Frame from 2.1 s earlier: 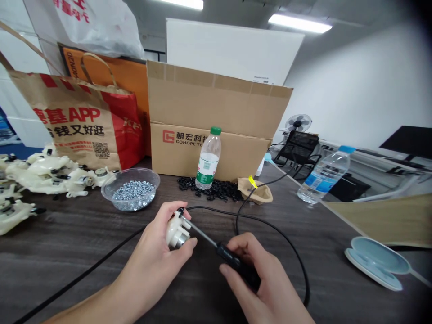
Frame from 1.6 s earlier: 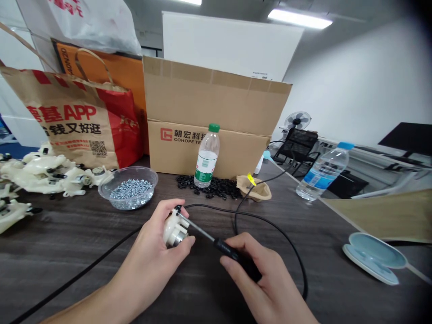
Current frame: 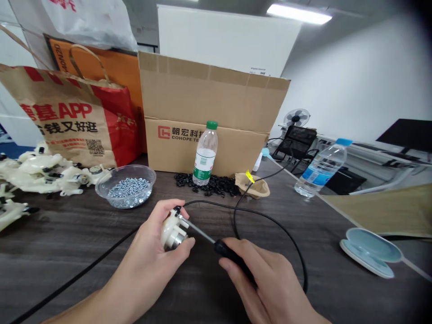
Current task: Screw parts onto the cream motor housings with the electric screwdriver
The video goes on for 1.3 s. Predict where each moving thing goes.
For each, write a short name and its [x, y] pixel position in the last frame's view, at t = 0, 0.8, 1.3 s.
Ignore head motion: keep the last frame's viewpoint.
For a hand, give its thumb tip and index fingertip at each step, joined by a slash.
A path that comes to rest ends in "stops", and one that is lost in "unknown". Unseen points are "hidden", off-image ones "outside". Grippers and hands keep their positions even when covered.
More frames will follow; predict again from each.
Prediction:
black-handled screwdriver: [224, 249] [227, 246] [230, 241]
cream motor housing: [173, 232] [179, 234] [197, 259]
left hand: [188, 235]/[184, 206] [190, 242]/[190, 206] [214, 279]/[202, 246]
right hand: [227, 259]/[217, 251] [223, 243]/[229, 271] [223, 260]/[219, 242]

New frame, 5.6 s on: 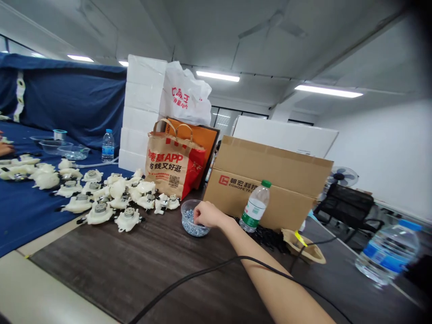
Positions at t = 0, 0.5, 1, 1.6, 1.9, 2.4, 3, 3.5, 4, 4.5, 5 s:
cream motor housing: hidden hidden outside [273, 307] [271, 301] [271, 305] [258, 310] [265, 301] [263, 280] [266, 284] [257, 303]
right hand: [191, 222]/[194, 220] [195, 226]/[198, 222] [217, 216]/[220, 214] [243, 245]/[246, 245] [229, 230]/[231, 226] [230, 223]/[234, 222] [278, 301]/[269, 296] [287, 299]/[283, 297] [277, 305]/[271, 299] [284, 294]/[280, 296] [282, 305]/[282, 305]

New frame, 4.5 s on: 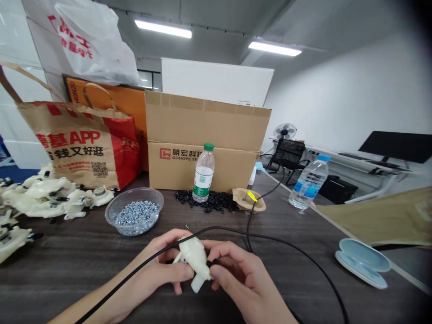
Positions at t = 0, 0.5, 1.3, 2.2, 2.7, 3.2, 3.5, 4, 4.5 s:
cream motor housing: [194, 259] [178, 288] [182, 289] [184, 292] [185, 299] [185, 297] stops
small black plastic clip: [212, 265] [213, 270] [211, 267] [208, 273] [203, 279] stops
left hand: [195, 269]/[195, 242] [191, 272]/[192, 278] [202, 304]/[191, 275] [195, 320]/[197, 277] outside/[200, 284] outside/[212, 281] outside/[210, 281] outside/[209, 276] outside/[208, 276]
right hand: [206, 267]/[206, 267] [208, 276]/[211, 273] [203, 278]/[206, 266] [206, 277]/[208, 273] [201, 280]/[203, 279] [204, 279]/[210, 289] [208, 277]/[210, 283] [197, 230]/[189, 228] [202, 236]/[202, 241]

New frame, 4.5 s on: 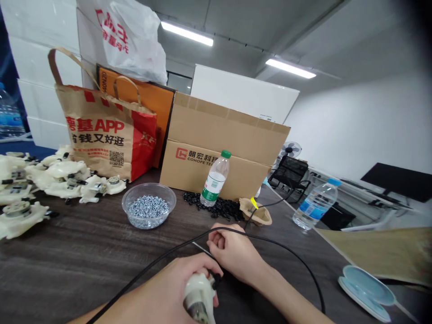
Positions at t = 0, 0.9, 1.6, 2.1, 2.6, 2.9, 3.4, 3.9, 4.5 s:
cream motor housing: [200, 298] [199, 296] [200, 300] [203, 301] [202, 307] [203, 308] [204, 308] [203, 310] [204, 306]
small black plastic clip: [217, 281] [215, 275] [216, 275] [216, 273] [218, 276] [218, 284] [220, 287] [220, 290] [223, 276]
small silver screw: hidden hidden [217, 283] [217, 282] [219, 286] [219, 288] stops
left hand: outside/[219, 280] outside/[219, 271] outside/[219, 273] outside/[220, 276] outside/[218, 270] outside/[229, 284] outside/[231, 289] outside/[225, 300] outside/[225, 299]
right hand: [211, 240]/[211, 245] [230, 278]/[227, 286] [218, 287]/[218, 295] [216, 285]/[219, 278] [216, 290]/[213, 268] [216, 290]/[216, 271] [216, 292]/[214, 275] [218, 295]/[213, 273] [215, 298]/[215, 278]

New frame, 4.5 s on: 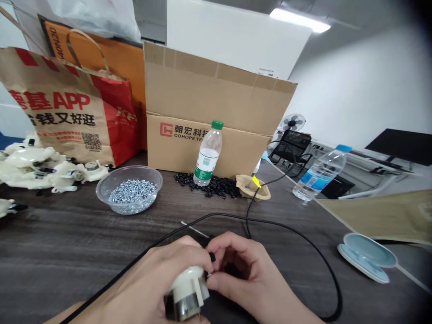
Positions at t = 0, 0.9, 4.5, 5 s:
cream motor housing: [188, 292] [187, 291] [170, 234] [167, 230]
small black plastic clip: [211, 259] [207, 267] [179, 208] [177, 204]
small silver screw: [209, 274] [207, 275] [180, 216] [179, 212]
left hand: [196, 312]/[211, 285] [186, 317]/[210, 268] [184, 238]/[179, 222] [181, 235]/[177, 218]

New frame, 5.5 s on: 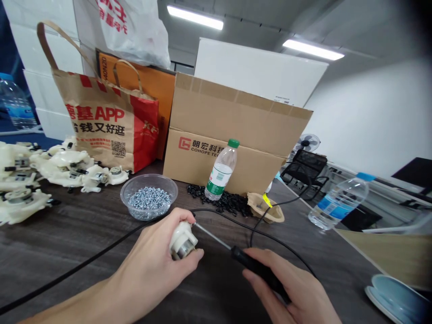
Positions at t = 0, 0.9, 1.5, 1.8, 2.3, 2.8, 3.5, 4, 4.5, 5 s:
black-handled screwdriver: [240, 256] [240, 260] [238, 258] [235, 260] [232, 265] [235, 260] [234, 264] [233, 263] [231, 268] [231, 273]
left hand: [194, 246]/[192, 228] [192, 245]/[196, 215] [192, 253]/[196, 210] [191, 249]/[195, 212] [189, 245]/[192, 210] [189, 245]/[191, 210] stops
right hand: [251, 265]/[240, 257] [252, 270]/[237, 260] [246, 270]/[235, 254] [242, 271]/[232, 253] [237, 276]/[232, 271] [239, 271]/[231, 271] [231, 265]/[232, 258] [243, 273]/[231, 273] [242, 271]/[232, 280] [235, 282]/[231, 273]

